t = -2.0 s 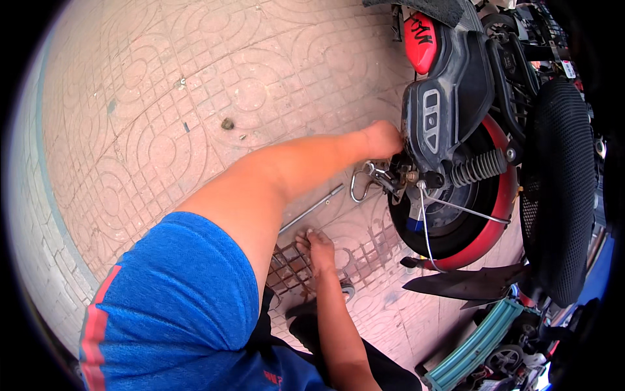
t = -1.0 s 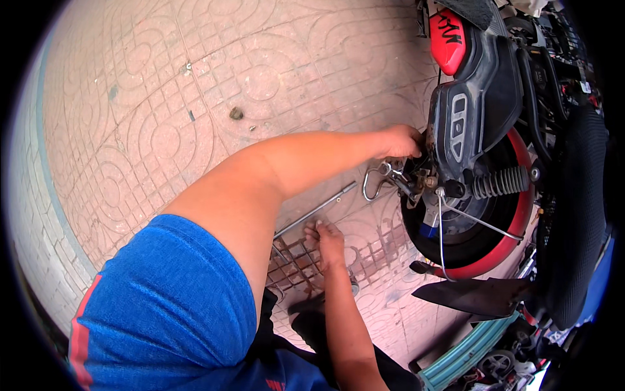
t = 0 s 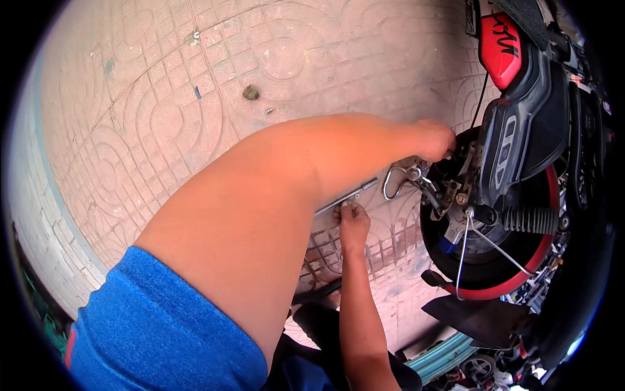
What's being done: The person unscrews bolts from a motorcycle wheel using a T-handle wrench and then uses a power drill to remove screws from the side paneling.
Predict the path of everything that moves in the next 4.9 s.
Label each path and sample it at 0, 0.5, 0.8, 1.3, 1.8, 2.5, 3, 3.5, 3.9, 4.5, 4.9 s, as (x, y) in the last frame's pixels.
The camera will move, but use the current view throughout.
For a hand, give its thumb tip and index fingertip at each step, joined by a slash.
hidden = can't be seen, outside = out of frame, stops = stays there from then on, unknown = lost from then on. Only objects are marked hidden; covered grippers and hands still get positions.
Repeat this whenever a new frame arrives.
red and grey cordless drill: hidden hidden hidden hidden hidden (493, 218) (483, 210) (479, 223) (450, 279) (345, 371) (304, 377)
thin black brake cable with metal end: (478, 108) (479, 123) (479, 124) hidden hidden hidden hidden hidden hidden hidden hidden
left hand: (441, 158)/(447, 149) (430, 141)/(430, 142) (431, 156)/(436, 151) (409, 166)/(435, 151) (543, 242)/(541, 226) unknown
right hand: (345, 204)/(341, 206) (346, 201)/(346, 210) (339, 197)/(341, 206) (330, 190)/(337, 197) (358, 284)/(360, 277) (438, 243)/(443, 238) (466, 208)/(472, 201) (471, 212)/(474, 207) (444, 260)/(439, 259) (330, 343)/(323, 337) (288, 331)/(273, 325)

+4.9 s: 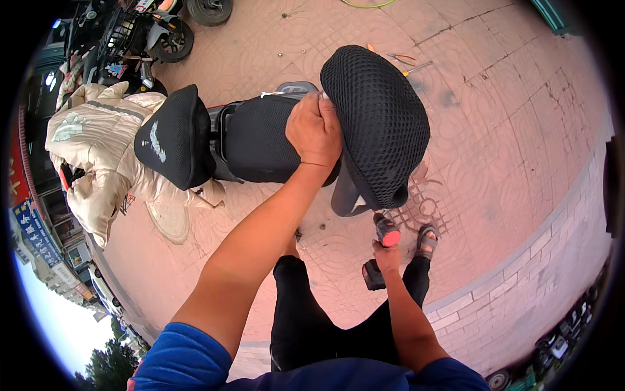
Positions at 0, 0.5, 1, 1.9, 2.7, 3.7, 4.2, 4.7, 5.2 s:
red and grey cordless drill: (382, 250) (296, 257) (305, 221) (292, 195) stops
left hand: (321, 98)/(320, 104) (326, 91)/(330, 96) (295, 248)/(303, 245) (303, 157)/(309, 157) (298, 154)/(304, 155) (292, 131)/(300, 130) (293, 126)/(303, 127) (292, 125)/(304, 130) (295, 129)/(304, 132)
right hand: (375, 243)/(380, 245) (296, 248)/(300, 248) (295, 213)/(297, 211) (292, 184)/(293, 178) (290, 183)/(288, 179) (287, 179)/(287, 179) stops

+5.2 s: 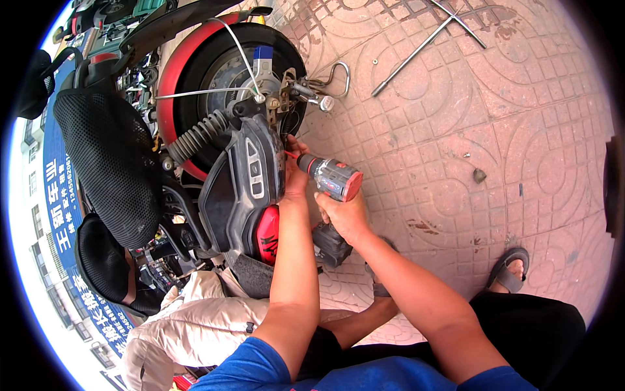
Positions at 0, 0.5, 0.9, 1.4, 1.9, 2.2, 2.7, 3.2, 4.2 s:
red and grey cordless drill: (334, 200) (335, 200) (334, 200) (350, 197) (407, 180) (408, 174) (413, 174) stops
left hand: (271, 151)/(279, 139) (272, 150)/(280, 136) (270, 149)/(279, 136) (272, 157)/(276, 147) (285, 164)/(283, 160) (284, 168)/(277, 165) (278, 153)/(276, 148) (277, 153)/(274, 146) (314, 194)/(304, 176)
right hand: (318, 196)/(324, 190) (319, 195)/(325, 193) (320, 194)/(327, 194) (334, 192)/(339, 191) (395, 169)/(398, 171) (403, 174)/(416, 176) (368, 179)/(380, 178) (359, 182)/(371, 184) (282, 140)/(283, 145)

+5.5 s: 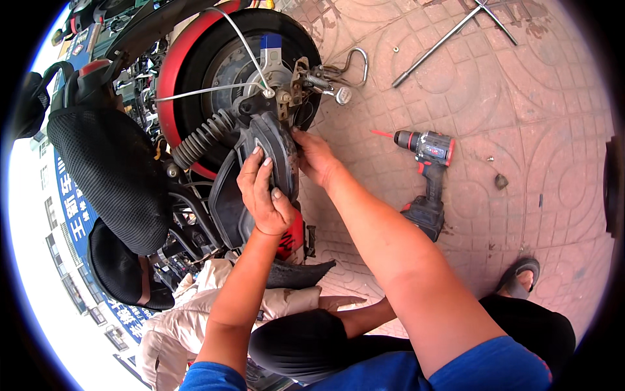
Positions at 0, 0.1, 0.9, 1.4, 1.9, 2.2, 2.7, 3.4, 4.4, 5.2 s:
red and grey cordless drill: (431, 176) (431, 176) (431, 176) (432, 166) (426, 172) (411, 188) (361, 198) (351, 198) stops
left hand: (276, 187)/(266, 159) (276, 187)/(266, 159) (301, 195)/(298, 177) (328, 154)/(318, 146) (297, 140)/(299, 125) (288, 139)/(289, 128) (285, 145)/(289, 134) (294, 148)/(289, 140) stops
right hand: (294, 128)/(283, 131) (294, 128)/(284, 130) (362, 155)/(371, 151) (432, 168)/(456, 165) (422, 164)/(432, 159) (395, 172)/(403, 170) (345, 187)/(348, 186) (333, 191)/(338, 190) stops

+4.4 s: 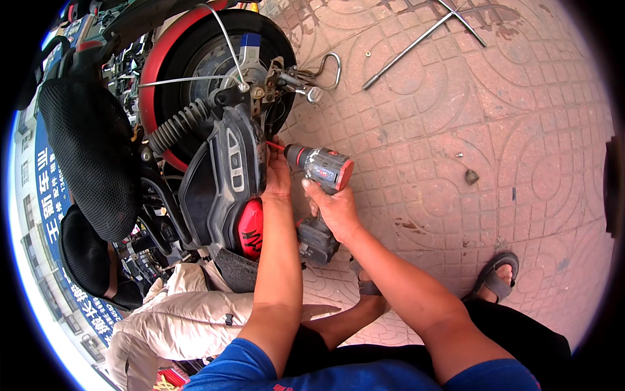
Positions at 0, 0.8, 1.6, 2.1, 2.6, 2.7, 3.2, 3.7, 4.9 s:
red and grey cordless drill: (323, 192) (325, 196) (324, 197) (325, 198) (324, 196) (325, 195) (325, 194) (354, 185) (425, 170)
left hand: (265, 146)/(261, 140) (264, 147)/(262, 142) (263, 146)/(263, 139) (262, 148)/(264, 139) (253, 154)/(257, 139) (256, 151)/(260, 136) (254, 147)/(260, 136) (245, 151)/(258, 138) (323, 160)/(314, 152)
right hand: (305, 184)/(309, 186) (304, 188)/(310, 188) (304, 189)/(311, 192) (306, 189)/(311, 193) (305, 189)/(311, 194) (307, 187)/(313, 192) (307, 188)/(312, 189) (337, 179)/(341, 171) (430, 156)/(446, 154)

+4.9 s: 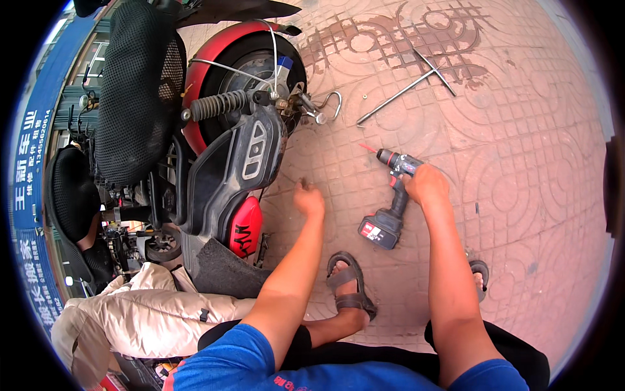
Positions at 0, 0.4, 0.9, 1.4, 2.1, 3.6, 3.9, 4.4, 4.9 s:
thin black brake cable with metal end: hidden hidden hidden hidden hidden (274, 160) (276, 158) (277, 168) (279, 178)
left hand: (306, 185)/(299, 177) (291, 175)/(289, 167) (291, 179)/(289, 174) (291, 180)/(288, 174) (325, 206)/(328, 192) (233, 216)/(229, 185) (234, 216)/(230, 185) unknown
right hand: (404, 178)/(417, 178) (377, 136)/(377, 128) (361, 129)/(360, 127) (364, 101)/(364, 99) (343, 152)/(344, 149) (284, 128)/(281, 127) (284, 128)/(284, 128) (295, 134)/(295, 135) (290, 152)/(290, 151)

